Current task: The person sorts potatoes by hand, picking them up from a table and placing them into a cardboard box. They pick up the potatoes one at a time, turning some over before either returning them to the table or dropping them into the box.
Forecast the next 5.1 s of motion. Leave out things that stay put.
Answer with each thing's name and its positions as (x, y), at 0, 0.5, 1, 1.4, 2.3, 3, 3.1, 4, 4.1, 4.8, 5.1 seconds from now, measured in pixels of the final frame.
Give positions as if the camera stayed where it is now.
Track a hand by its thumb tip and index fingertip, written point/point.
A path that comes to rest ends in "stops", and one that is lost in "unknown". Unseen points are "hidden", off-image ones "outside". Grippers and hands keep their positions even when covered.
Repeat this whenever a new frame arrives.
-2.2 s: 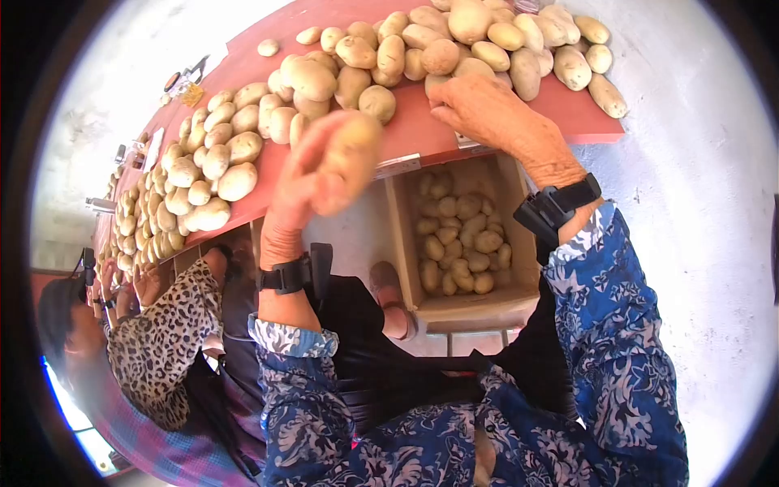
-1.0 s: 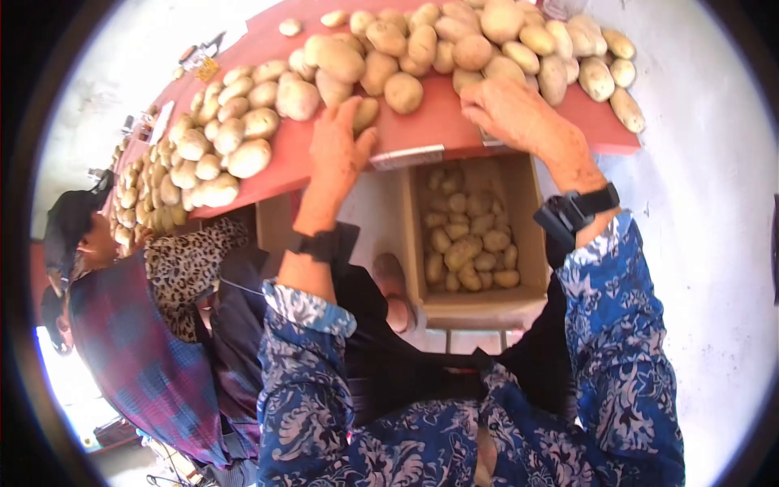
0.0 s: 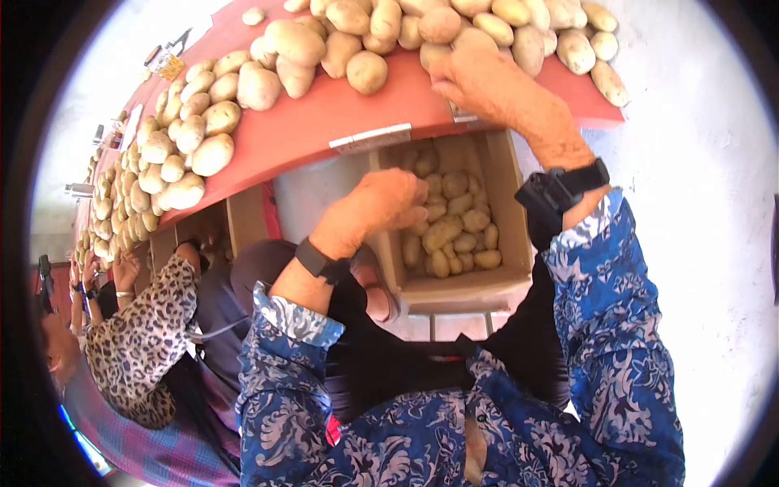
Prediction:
round tan potato: (366, 72) (366, 72) (366, 72) (366, 72) (366, 72) (366, 72) (366, 72) (366, 72) (366, 72) (380, 70) (412, 101)
left hand: (418, 216)/(413, 201) (420, 153)/(424, 142) (321, 91)/(331, 82) (303, 82)/(312, 74) (459, 165)/(481, 126) (486, 183)/(501, 164) (487, 177)/(497, 165) (408, 107)/(426, 104) (357, 79)/(373, 71) (272, 84)/(279, 71) (280, 82)/(286, 71)
right hand: (439, 86)/(450, 84) (444, 93)/(452, 91) (441, 141)/(427, 113) (434, 142)/(428, 112) outside outside (393, 4)/(384, 9) (410, 22)/(400, 24) (400, 38)/(397, 36) (389, 93)/(374, 58) (423, 120)/(407, 80)

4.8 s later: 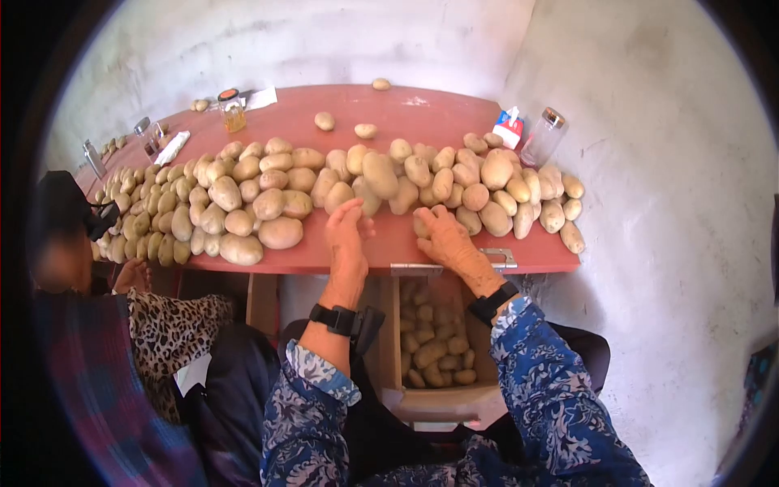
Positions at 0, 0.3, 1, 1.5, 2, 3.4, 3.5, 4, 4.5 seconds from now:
round tan potato: (422, 224) (446, 258) hidden hidden hidden hidden hidden hidden hidden
large oblong tan potato: (380, 175) (380, 175) (380, 175) (380, 175) (380, 175) (424, 309) (426, 314) (433, 357) hidden
left hand: (355, 208)/(361, 200) (363, 210)/(366, 202) (369, 212)/(372, 202) (364, 211)/(363, 204) (362, 209)/(364, 206) (387, 217)/(388, 211) (395, 222)/(396, 215) (382, 221)/(385, 215) (381, 220)/(383, 212)
right hand: (423, 241)/(420, 214) (450, 269)/(446, 241) (448, 363)/(437, 343) (427, 309)/(417, 287) (391, 221)/(382, 191) (445, 336)/(421, 323) (446, 338)/(423, 327) (449, 368)/(430, 367) (438, 353)/(428, 345)

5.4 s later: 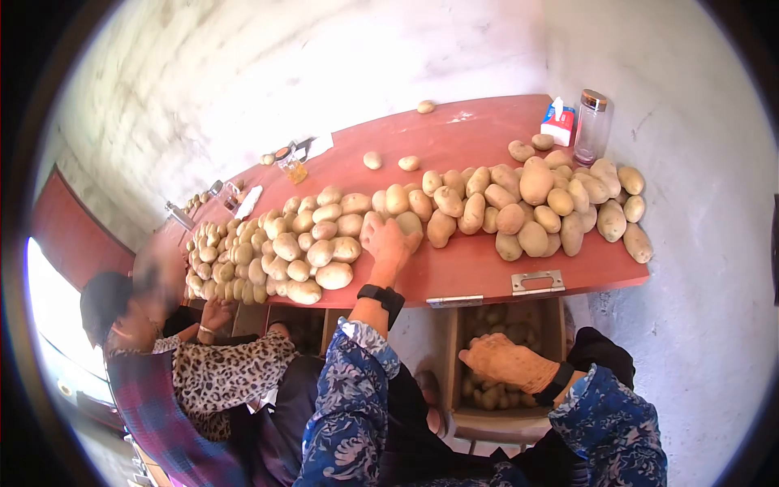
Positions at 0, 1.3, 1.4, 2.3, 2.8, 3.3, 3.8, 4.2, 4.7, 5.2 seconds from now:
large pale potato: (408, 228) (391, 249) (383, 248) (471, 357) (476, 365) (482, 372) stops
rounded pinkish potato: (381, 240) (381, 240) (381, 240) (381, 240) (381, 240) (381, 240) (387, 260) (411, 280) (500, 370) (512, 388)
left hand: (418, 236)/(395, 228) (392, 261)/(395, 247) (384, 262)/(387, 248) (476, 360)/(468, 343) (512, 371)/(509, 347) (454, 332)/(458, 321) (406, 266)/(379, 244) (425, 294)/(411, 271) (506, 380)/(503, 357) (520, 399)/(523, 385)
right hand: (480, 363)/(479, 360) (486, 356)/(479, 349) (486, 355)/(482, 350) (511, 318)/(509, 306) (515, 317)/(511, 305) (514, 314)/(514, 306) (516, 318)/(515, 308) (515, 314)/(516, 307) stops

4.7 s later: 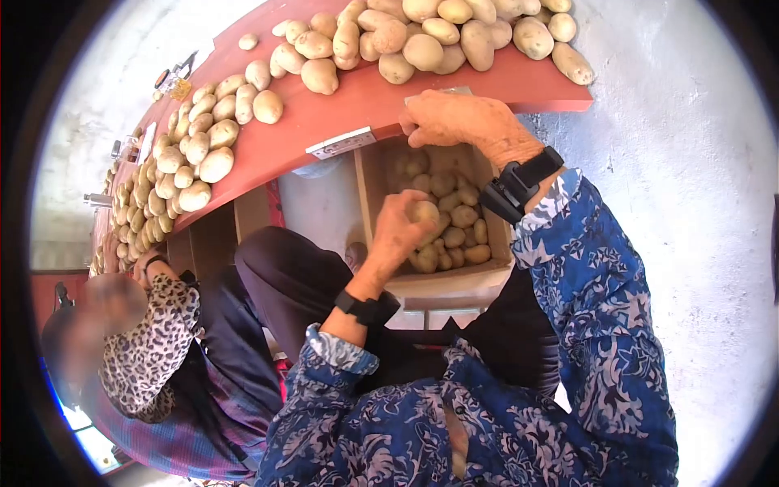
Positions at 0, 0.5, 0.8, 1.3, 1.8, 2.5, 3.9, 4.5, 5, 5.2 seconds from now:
rounded pinkish potato: (424, 215) (446, 236) hidden hidden hidden hidden hidden hidden hidden hidden
small yellow potato: (268, 107) (268, 107) (268, 107) (268, 107) (272, 101) (306, 137) hidden hidden hidden hidden
left hand: (432, 224)/(423, 198) (457, 246)/(457, 231) (432, 225)/(433, 209) (294, 123)/(279, 102) (290, 111)/(282, 89) (318, 145)/(310, 122) (455, 210)/(457, 199) (395, 179)/(397, 167) (347, 153)/(350, 143) (335, 136)/(338, 129)
right hand: (420, 140)/(419, 134) (422, 136)/(421, 131) (423, 141)/(421, 131) (424, 142)/(425, 135) (426, 145)/(425, 133) (425, 137)/(424, 131) (444, 145)/(440, 131) (441, 149)/(440, 138) (436, 146)/(438, 138) (431, 147)/(433, 139)

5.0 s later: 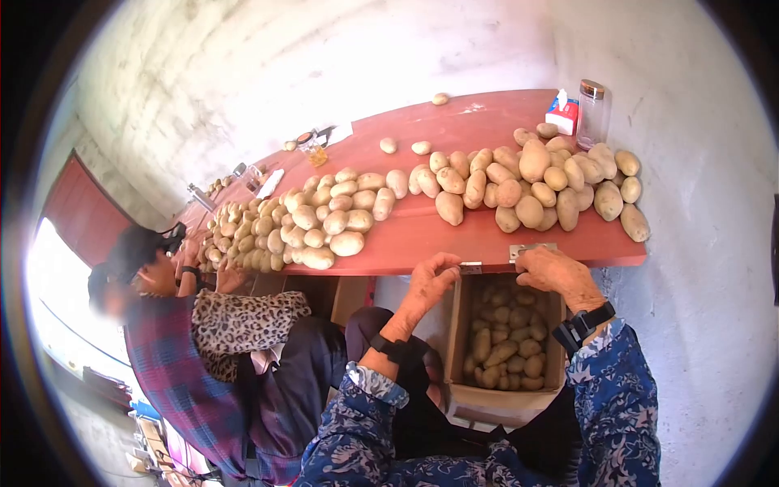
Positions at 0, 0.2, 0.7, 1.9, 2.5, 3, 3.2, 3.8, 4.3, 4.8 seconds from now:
oval tan potato: (450, 180) (450, 180) (450, 180) (451, 175) (427, 169) (496, 309) hidden hidden hidden hidden
elongated tan potato: (475, 187) (475, 187) (475, 187) (475, 187) (475, 187) (475, 187) (475, 187) (477, 176) (476, 223) (482, 265)
left hand: (457, 271)/(461, 263) (452, 256)/(454, 250) (431, 233)/(435, 231) (451, 185)/(449, 161) (445, 193)/(435, 179) (492, 302)/(495, 290) (482, 250)/(480, 239) (483, 191)/(476, 163) (479, 229)/(472, 208) (479, 266)/(480, 251)

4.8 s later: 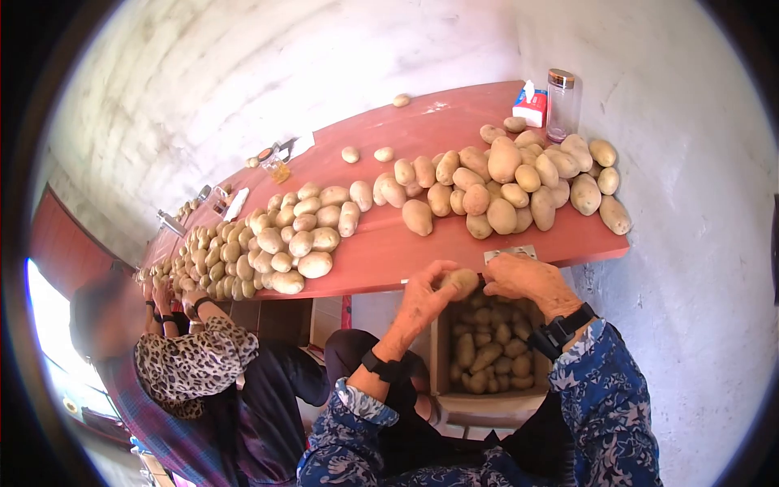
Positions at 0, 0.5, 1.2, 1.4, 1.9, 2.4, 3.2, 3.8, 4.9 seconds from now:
pear-shaped potato: (417, 217) (417, 217) (417, 217) (417, 217) (417, 217) (417, 217) (413, 215) (429, 254) hidden
left hand: (456, 285)/(456, 268) (480, 314)/(485, 301) (396, 237)/(403, 230) (395, 239)/(399, 230) (382, 235)/(382, 226) stops
right hand: (491, 291)/(496, 284) (491, 288)/(495, 284) (482, 286)/(487, 283) (488, 286)/(492, 280) (484, 299)/(486, 289) (417, 238)/(421, 229) (412, 222)/(409, 205) (436, 264)/(421, 239) (446, 305)/(442, 287)

